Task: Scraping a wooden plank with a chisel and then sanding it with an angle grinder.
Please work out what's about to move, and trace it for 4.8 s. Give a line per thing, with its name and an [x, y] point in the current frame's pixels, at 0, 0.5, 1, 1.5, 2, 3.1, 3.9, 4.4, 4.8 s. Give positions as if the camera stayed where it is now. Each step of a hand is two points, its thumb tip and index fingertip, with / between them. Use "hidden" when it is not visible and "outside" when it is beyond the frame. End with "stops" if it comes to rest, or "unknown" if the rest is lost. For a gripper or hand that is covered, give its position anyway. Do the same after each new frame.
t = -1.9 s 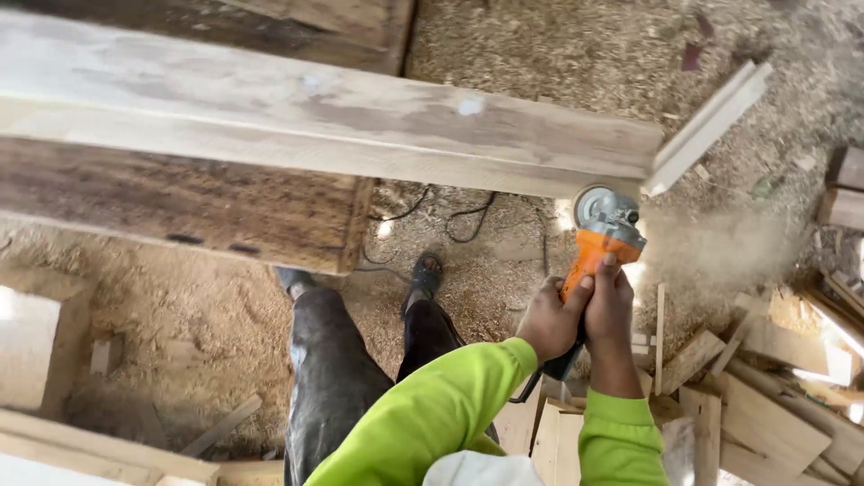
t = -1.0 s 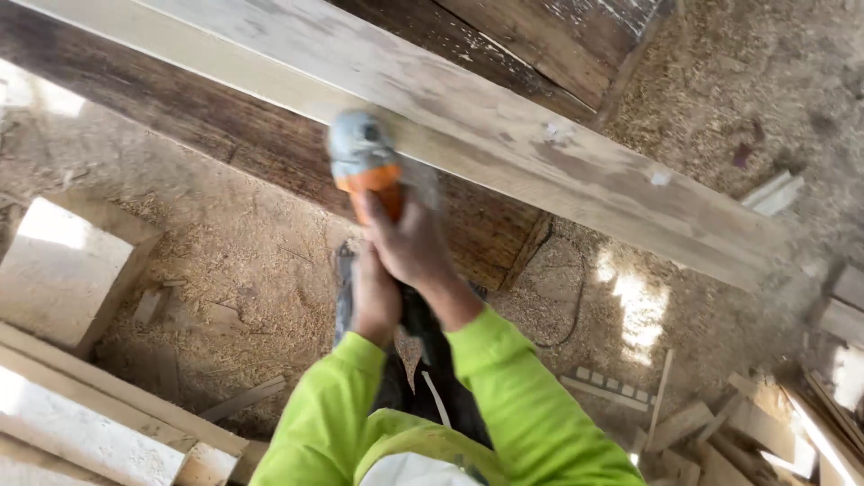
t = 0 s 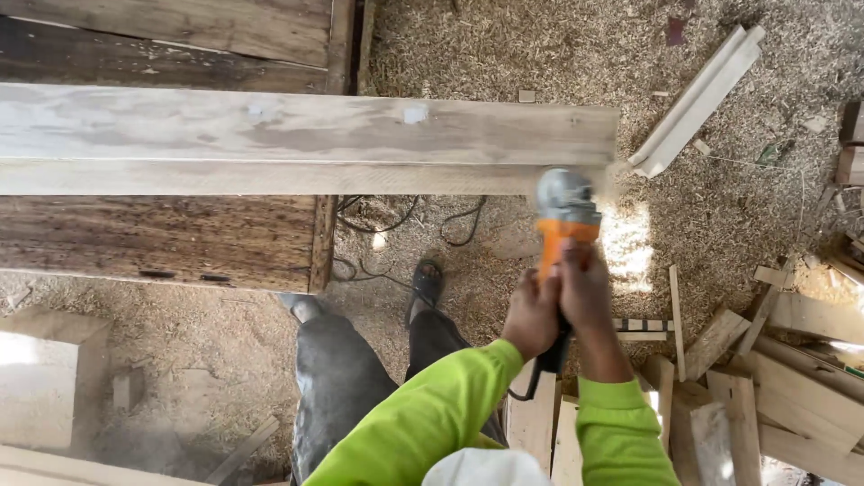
orange and grey angle grinder: [567, 232] [391, 254] [450, 247] [555, 228] [567, 215] [195, 236] outside [140, 193] outside
left hand: [553, 281]/[543, 270] [390, 307]/[404, 306] [435, 285]/[451, 278] [546, 280]/[541, 261] [555, 250]/[541, 251] [178, 285]/[210, 280] outside [97, 228]/[151, 243] outside
right hand: [574, 241]/[557, 251] [376, 270]/[377, 267] [442, 255]/[446, 249] [556, 233]/[544, 236] [567, 220]/[559, 227] [183, 245]/[209, 241] outside [143, 188]/[164, 207] outside

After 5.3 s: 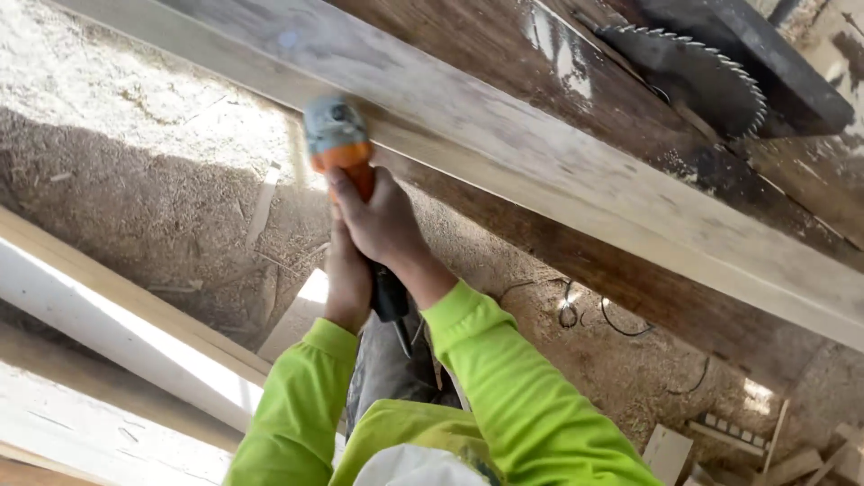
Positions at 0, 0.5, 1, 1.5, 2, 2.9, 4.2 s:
orange and grey angle grinder: [344, 162] [590, 255] [730, 326] [436, 216] [113, 64] [525, 235] [212, 107]
left hand: [330, 214]/[364, 201] [575, 290]/[577, 298] [717, 346]/[680, 347] [429, 257]/[440, 258] [115, 120]/[161, 115] [513, 263]/[508, 276] [205, 151]/[245, 167]
right hand: [329, 175]/[353, 190] [595, 266]/[581, 268] [747, 330]/[722, 318] [432, 227]/[433, 235] [79, 67]/[142, 92] [530, 237]/[525, 239] [210, 117]/[239, 139]

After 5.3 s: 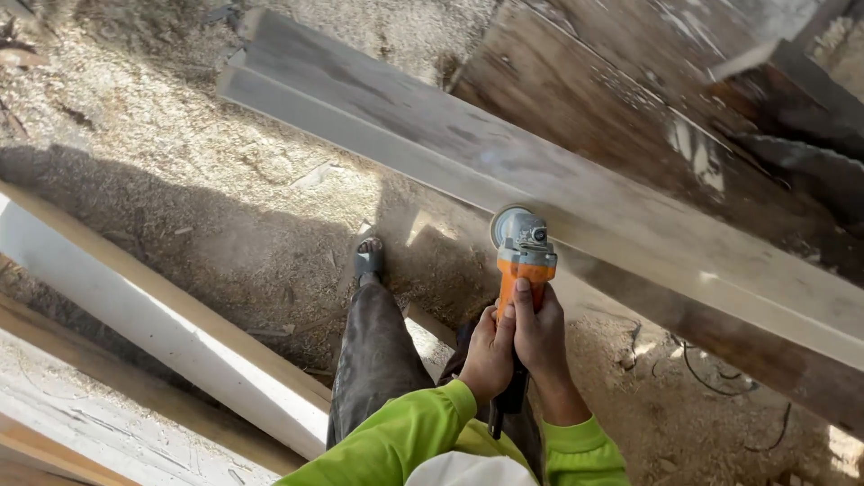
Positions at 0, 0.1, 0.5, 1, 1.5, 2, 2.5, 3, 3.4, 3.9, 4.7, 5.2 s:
orange and grey angle grinder: [524, 274] [569, 289] [707, 344] [449, 255] [287, 198] [311, 210] [341, 215] [505, 278] [647, 344] [443, 253] [333, 204] [360, 231]
left hand: [507, 306]/[512, 311] [553, 319]/[551, 325] [697, 368]/[662, 364] [443, 293]/[447, 293] [283, 234]/[310, 241] [305, 248]/[323, 258] [335, 257]/[361, 262] [493, 313]/[505, 318] [635, 364]/[604, 358] [438, 287]/[442, 286] [326, 244]/[353, 245] [352, 277]/[363, 273]
right hand: [522, 280]/[516, 280] [571, 297]/[557, 295] [730, 352]/[690, 343] [448, 263]/[444, 270] [276, 203]/[296, 209] [293, 215]/[312, 221] [323, 225]/[343, 227] [501, 288]/[502, 286] [666, 346]/[631, 338] [441, 259]/[444, 258] [319, 214]/[339, 219] [346, 240]/[355, 248]

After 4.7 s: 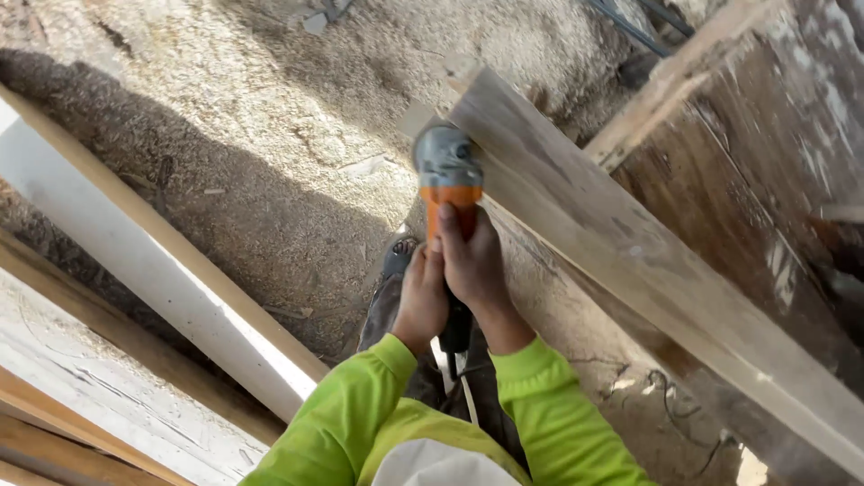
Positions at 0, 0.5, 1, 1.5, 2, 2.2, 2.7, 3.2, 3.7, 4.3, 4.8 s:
orange and grey angle grinder: [451, 198] [466, 233] [546, 293] [655, 371] [669, 397] [564, 319] [613, 359] [720, 427] [605, 344] [610, 367] [720, 432]
left hand: [435, 242]/[453, 245] [445, 280]/[446, 274] [527, 332]/[523, 331] [643, 401]/[632, 402] [659, 423]/[626, 408] [545, 355]/[538, 342] [594, 389]/[588, 383] [714, 446]/[676, 434] [586, 382]/[576, 364] [604, 403]/[595, 389] [711, 468]/[696, 456]
right hand: [445, 211]/[450, 215] [464, 246]/[458, 250] [552, 309]/[541, 306] [662, 382]/[641, 375] [681, 408]/[647, 395] [568, 337]/[550, 332] [617, 374]/[601, 360] [737, 437]/[700, 420] [613, 362]/[595, 350] [616, 388]/[605, 366] [727, 446]/[704, 430]

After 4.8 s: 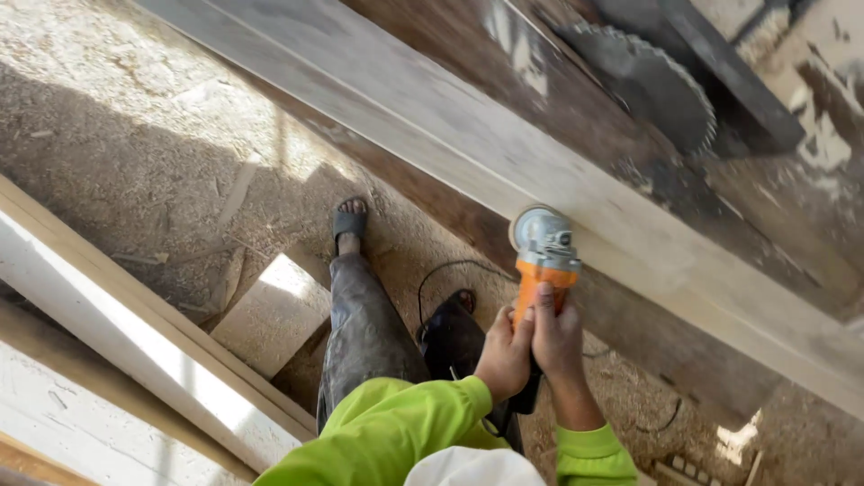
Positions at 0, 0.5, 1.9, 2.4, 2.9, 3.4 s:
orange and grey angle grinder: [545, 275] [604, 310] [735, 396] [672, 381] [425, 234] [674, 382]
left hand: [529, 312]/[527, 311] [591, 337]/[565, 341] [716, 435]/[697, 409] [661, 413]/[638, 402] [409, 275]/[434, 264] [661, 413]/[650, 404]
right hand: [546, 285]/[538, 283] [630, 325]/[606, 314] [753, 412]/[728, 399] [680, 391]/[648, 383] [417, 256]/[424, 249] [683, 398]/[663, 379]

